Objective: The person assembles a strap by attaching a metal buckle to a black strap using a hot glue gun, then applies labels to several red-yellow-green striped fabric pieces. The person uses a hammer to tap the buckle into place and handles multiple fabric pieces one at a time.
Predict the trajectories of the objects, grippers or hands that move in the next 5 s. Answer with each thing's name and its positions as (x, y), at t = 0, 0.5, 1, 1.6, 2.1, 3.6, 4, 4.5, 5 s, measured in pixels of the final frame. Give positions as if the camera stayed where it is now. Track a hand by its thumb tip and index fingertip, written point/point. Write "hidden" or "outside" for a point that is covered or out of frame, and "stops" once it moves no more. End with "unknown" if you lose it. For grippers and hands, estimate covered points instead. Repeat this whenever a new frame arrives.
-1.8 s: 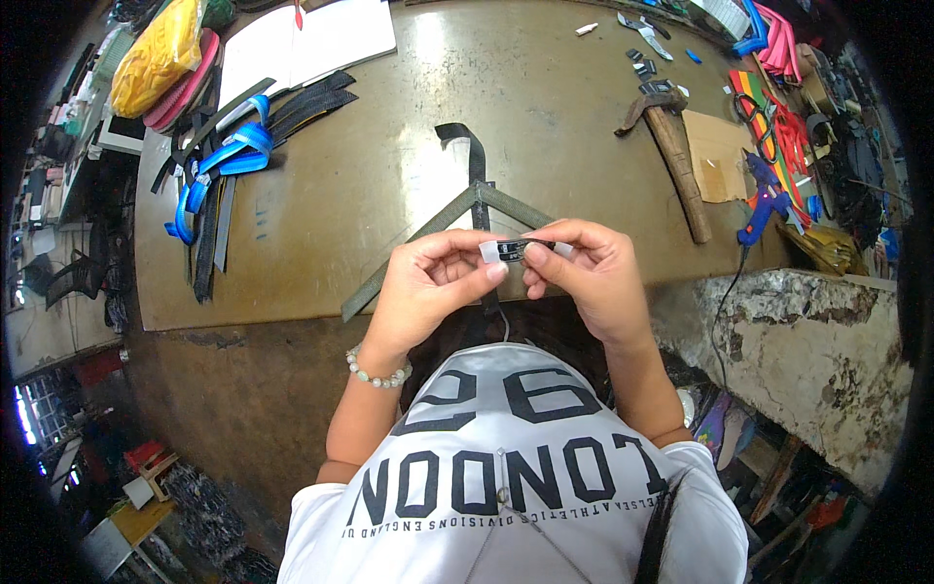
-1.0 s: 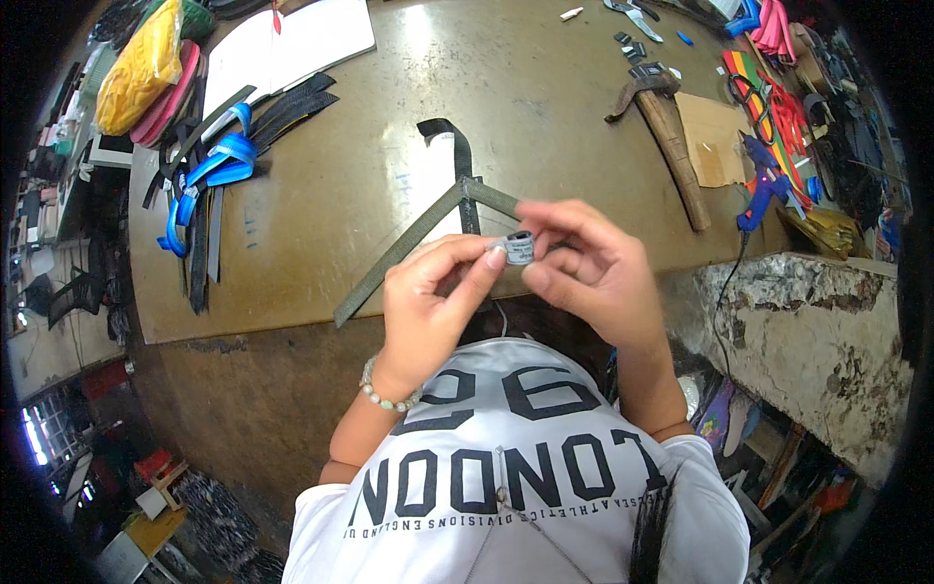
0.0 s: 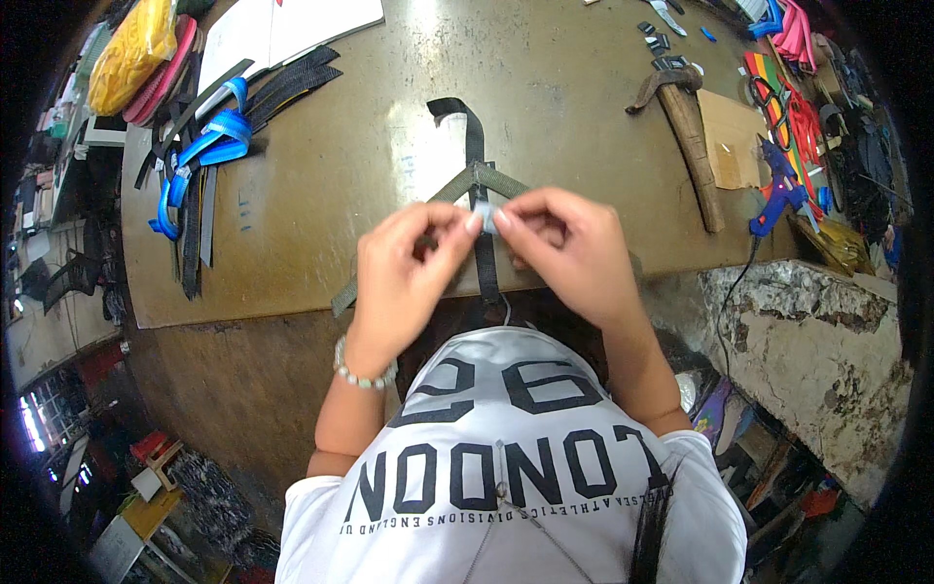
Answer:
small grey and black label: (486, 218) (481, 177) (482, 175) (479, 176) (492, 178) hidden (463, 188) (454, 143) hidden
olive and black V-shaped strap: (477, 172) (477, 172) (476, 169) (477, 178) (474, 173) (435, 191) (446, 191) (405, 157) (120, 196)
wooden-handled claw hammer: (686, 131) (686, 131) (686, 131) (686, 131) (686, 131) (480, 227) (704, 131) (685, 145) (674, 146)
left hand: (471, 225)/(460, 222) (469, 174)/(444, 168) (470, 174)/(443, 165) (466, 207)/(460, 190) (465, 183)/(454, 170) (501, 223)/(385, 170) (464, 200)/(445, 180) (415, 155)/(401, 135) (171, 156)/(159, 159)
right hand: (498, 225)/(502, 222) (489, 179)/(514, 189) (495, 184)/(497, 173) (497, 194)/(494, 176) (498, 186)/(485, 164) (504, 234)/(529, 207) (695, 143)/(705, 156) (678, 157)/(706, 161) (673, 160)/(700, 160)

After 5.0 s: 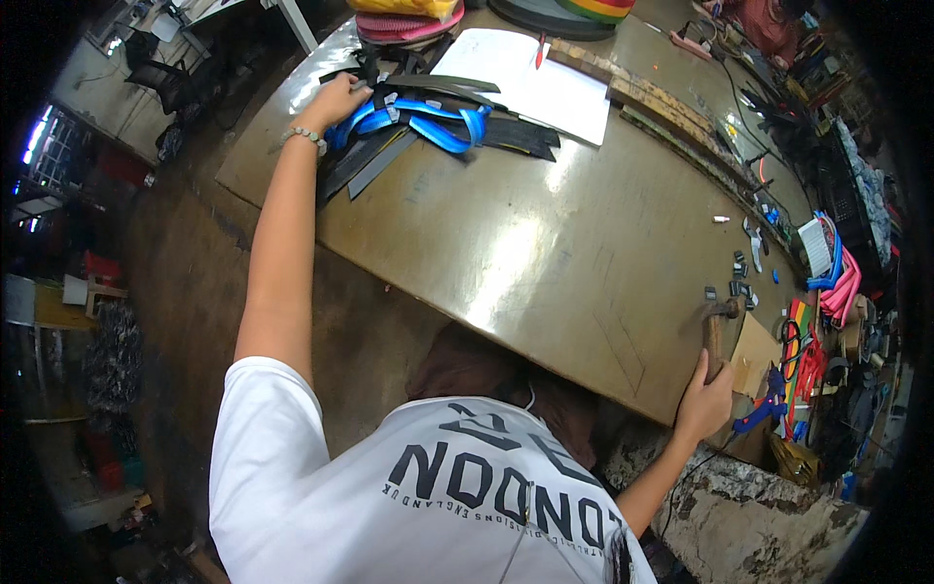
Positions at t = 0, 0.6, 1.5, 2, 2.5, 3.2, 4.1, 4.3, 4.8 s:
olive and black V-shaped strap: (358, 76) (347, 104) stops
red-yellow-green striped fabric strip: (795, 347) (795, 347) (795, 347) (783, 357) (794, 355) (828, 320) (805, 343) (808, 338) (832, 349)
left hand: (368, 87)/(354, 79) (402, 120)/(375, 75) (716, 481)/(757, 465) outside outside unknown
right hand: (705, 354)/(722, 363) (703, 355)/(721, 365) (757, 357)/(772, 355) (777, 395)/(786, 406) (806, 392)/(818, 391) (842, 372)/(846, 372) (810, 378)/(812, 386) (803, 377)/(803, 381) (861, 366)/(871, 360)

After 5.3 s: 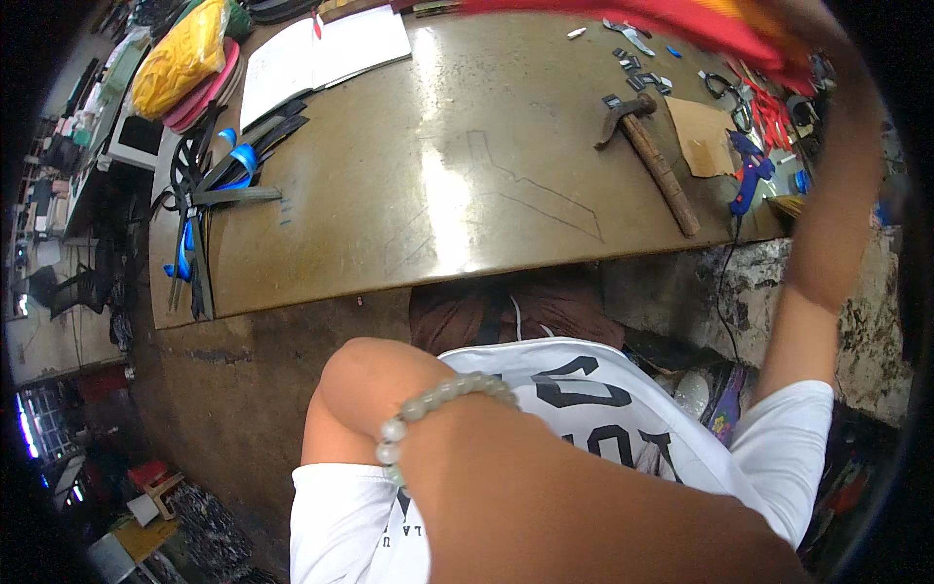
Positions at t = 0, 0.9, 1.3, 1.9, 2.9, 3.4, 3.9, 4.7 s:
wooden-handled claw hammer: (648, 153) (649, 143) (676, 128) (673, 129) (674, 152) (697, 139) (669, 181) (669, 181)
red-yellow-green striped fabric strip: (686, 18) (476, 116) (472, 85) (464, 143) (476, 112) (474, 111) (464, 114) (460, 115)
right hand: outside (653, 179)/(674, 169) (675, 152)/(692, 147) (673, 153)/(690, 146) (640, 48)/(657, 52) (687, 137)/(699, 127) (635, 85)/(651, 81) (643, 61)/(649, 58)

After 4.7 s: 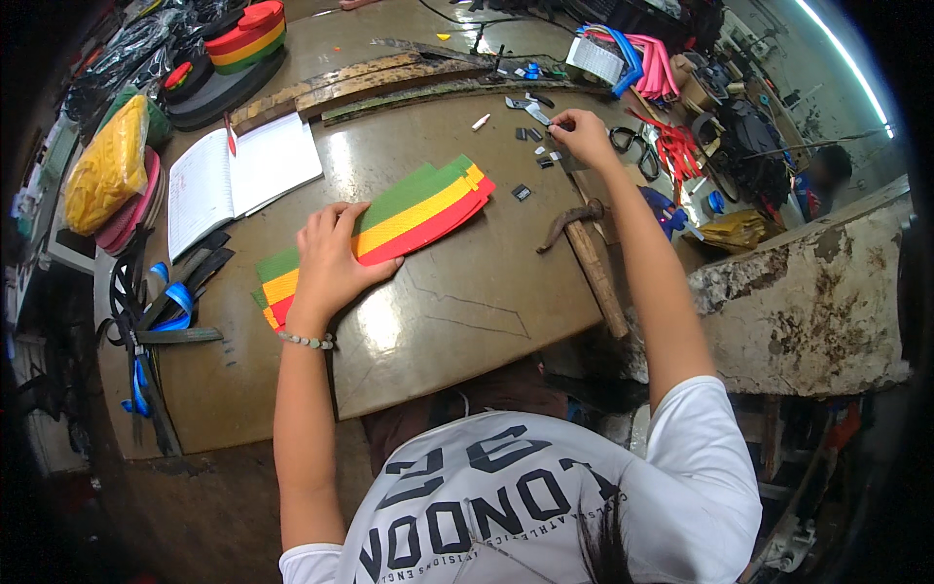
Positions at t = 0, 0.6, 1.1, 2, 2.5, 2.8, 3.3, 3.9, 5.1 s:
red-yellow-green striped fabric strip: (376, 237) (376, 236) (381, 237) (389, 234) (389, 228) (392, 254) (390, 272) (394, 226) (373, 244)
bunch of small black labels: (555, 134) (536, 136) (548, 170) (543, 82) (686, 96) (711, 90) (713, 67) hidden hidden
left hand: (391, 263)/(363, 206) (392, 263)/(364, 207) (391, 262)/(363, 206) (382, 269)/(357, 213) (376, 298)/(351, 230) (370, 326)/(337, 255) (363, 332)/(319, 279) (377, 283)/(348, 218) (328, 186)/(352, 140)
right hand: (547, 131)/(552, 125) (523, 128)/(520, 121) (541, 177)/(538, 168) (533, 76)/(529, 74) (686, 93)/(684, 92) (708, 92)/(709, 93) (711, 69)/(718, 68) unknown

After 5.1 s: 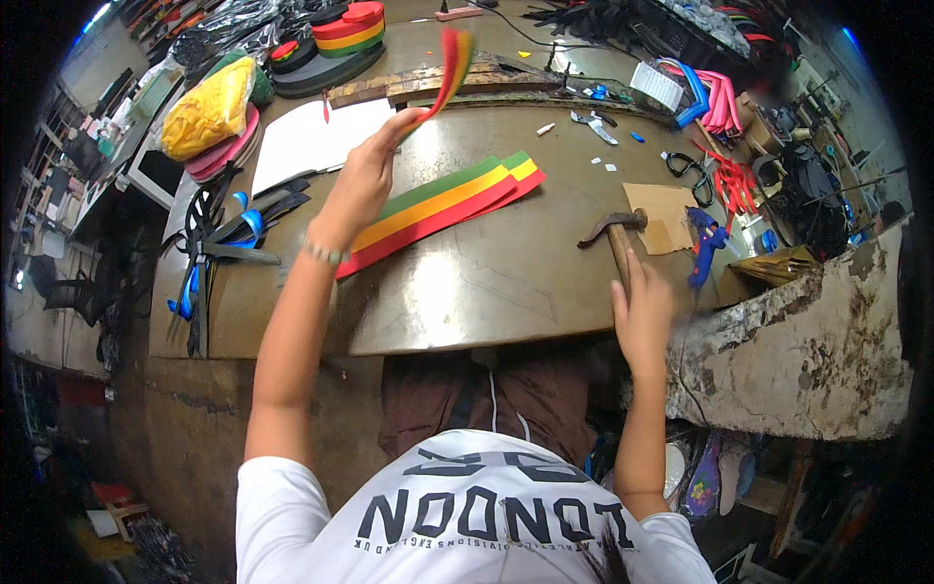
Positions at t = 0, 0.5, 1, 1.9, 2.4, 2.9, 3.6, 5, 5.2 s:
wooden-handled claw hammer: (623, 257) (625, 249) (625, 249) (634, 226) (636, 236) stops
blue hot glue gun: (706, 238) (706, 238) (706, 238) (706, 238) (713, 242) (533, 320) (461, 344) (642, 220) (713, 246)
red-yellow-green striped fabric strip: (430, 207) (445, 251) (465, 295) stops
red-yellow-green striped fabric strip: (430, 102) (416, 185) stops
left hand: (401, 152)/(426, 118) (458, 281)/(460, 236) (474, 333)/(476, 270) (471, 307)/(467, 261) (457, 292)/(459, 253) (358, 310)/(349, 279) (361, 312)/(354, 278) (358, 313)/(349, 281) (346, 264)/(339, 234)
right hand: (620, 288)/(633, 255) (626, 277)/(636, 244) (627, 278)/(638, 247) (632, 264)/(639, 236) (701, 242)/(714, 243) (519, 354)/(541, 307) (463, 380)/(472, 337) (621, 237)/(657, 218) (706, 250)/(718, 259)

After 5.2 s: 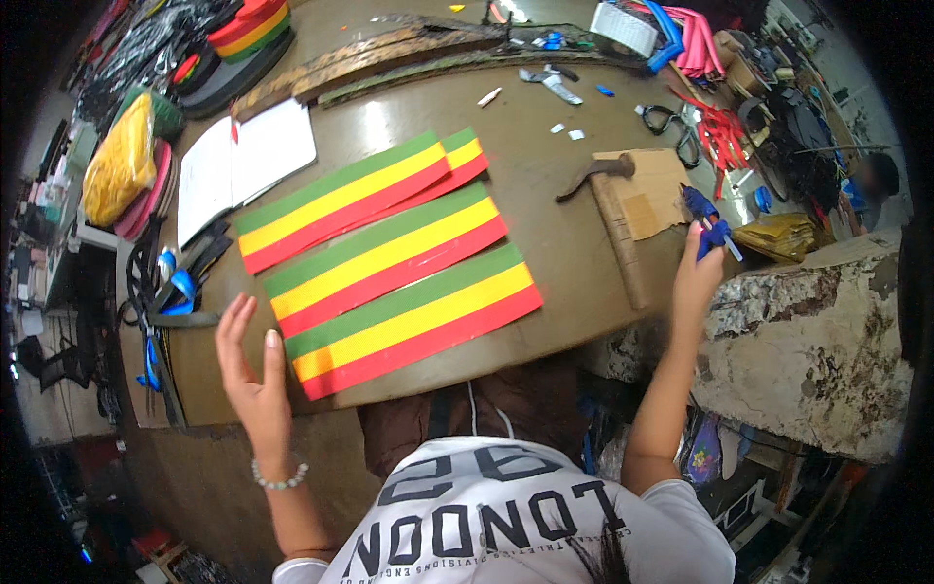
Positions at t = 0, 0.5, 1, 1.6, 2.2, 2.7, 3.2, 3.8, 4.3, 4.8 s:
grey printed label: (562, 89) (567, 99) (504, 353) (440, 371) (414, 397) (384, 406) (370, 400) (387, 400) (370, 367) (372, 364)
grey printed label with white ends: hidden hidden hidden hidden (407, 366) (368, 368) (311, 359) (341, 418) (325, 380) (317, 375)
left hand: (277, 328)/(261, 294) (573, 110)/(570, 96) (463, 367)/(497, 353) (429, 383)/(426, 363) (394, 369)/(392, 352) (343, 340)/(353, 344) (275, 354)/(265, 331) (375, 409)/(362, 392) (356, 369)/(344, 377) (357, 369)/(336, 374)
right hand: (698, 224)/(711, 230) (580, 340)/(587, 329) (555, 315)/(480, 325) (434, 378)/(427, 319) (424, 398)/(414, 381) (414, 416)/(395, 409) (422, 413)/(409, 418) (407, 391)/(406, 384) (391, 357)/(407, 357) (399, 354)/(411, 336)

